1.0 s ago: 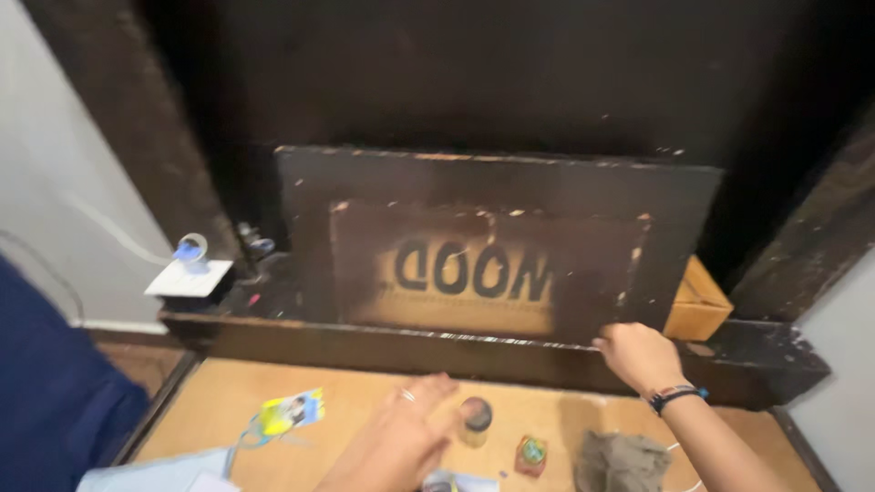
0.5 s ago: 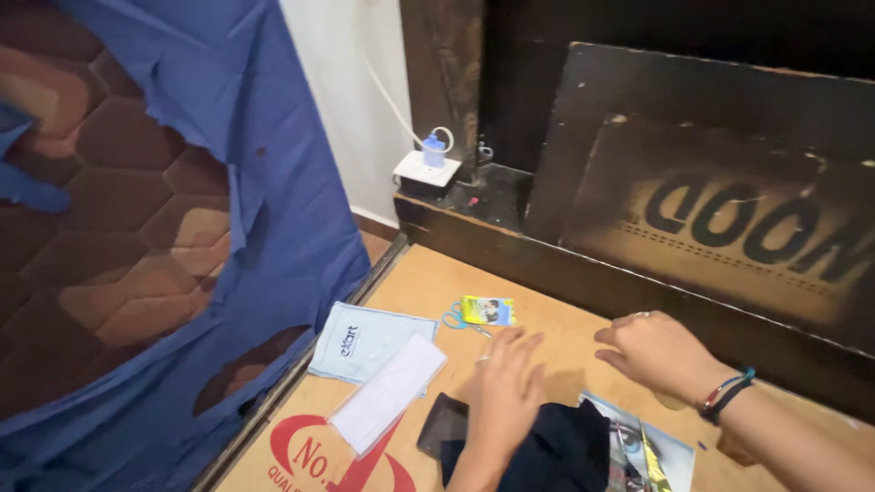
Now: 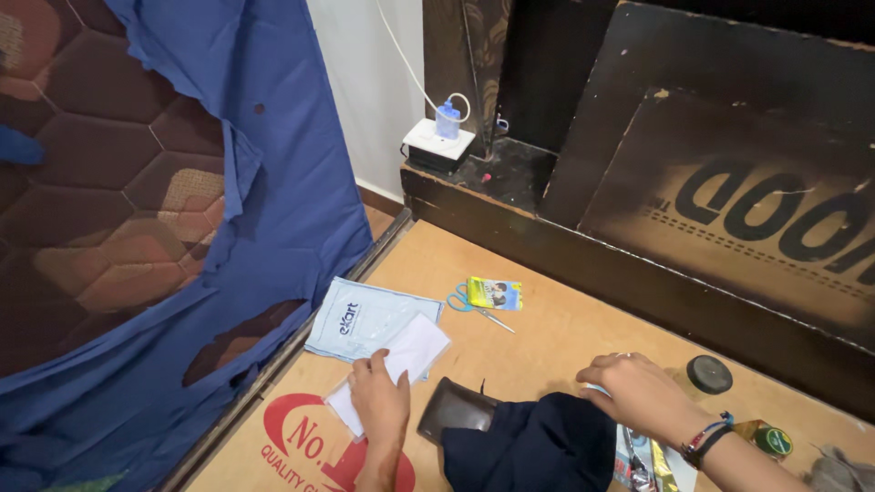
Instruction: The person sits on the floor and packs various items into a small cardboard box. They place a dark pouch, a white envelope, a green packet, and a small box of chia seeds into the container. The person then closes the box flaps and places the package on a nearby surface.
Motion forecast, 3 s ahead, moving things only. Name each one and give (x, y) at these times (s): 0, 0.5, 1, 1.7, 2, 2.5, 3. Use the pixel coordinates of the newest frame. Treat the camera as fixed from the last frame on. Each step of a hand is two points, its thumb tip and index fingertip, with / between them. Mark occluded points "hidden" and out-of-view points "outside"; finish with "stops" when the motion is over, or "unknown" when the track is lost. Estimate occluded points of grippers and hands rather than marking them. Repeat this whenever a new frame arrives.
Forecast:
light blue ekart plastic mailer pouch: (369, 323) (370, 324) (466, 263) (653, 416) (661, 421) (658, 414) (636, 430)
left hand: (404, 374)/(385, 353) (346, 347)/(317, 354) (454, 299)/(448, 293) (679, 452)/(655, 428) (692, 430)/(665, 424) (631, 393)/(622, 392) (593, 390)/(589, 392)
right hand: (586, 395)/(579, 380) (574, 385)/(568, 373) (598, 343)/(592, 339) (683, 404)/(659, 426) (679, 429)/(662, 432) (712, 450)/(708, 448) (700, 486)/(706, 479)

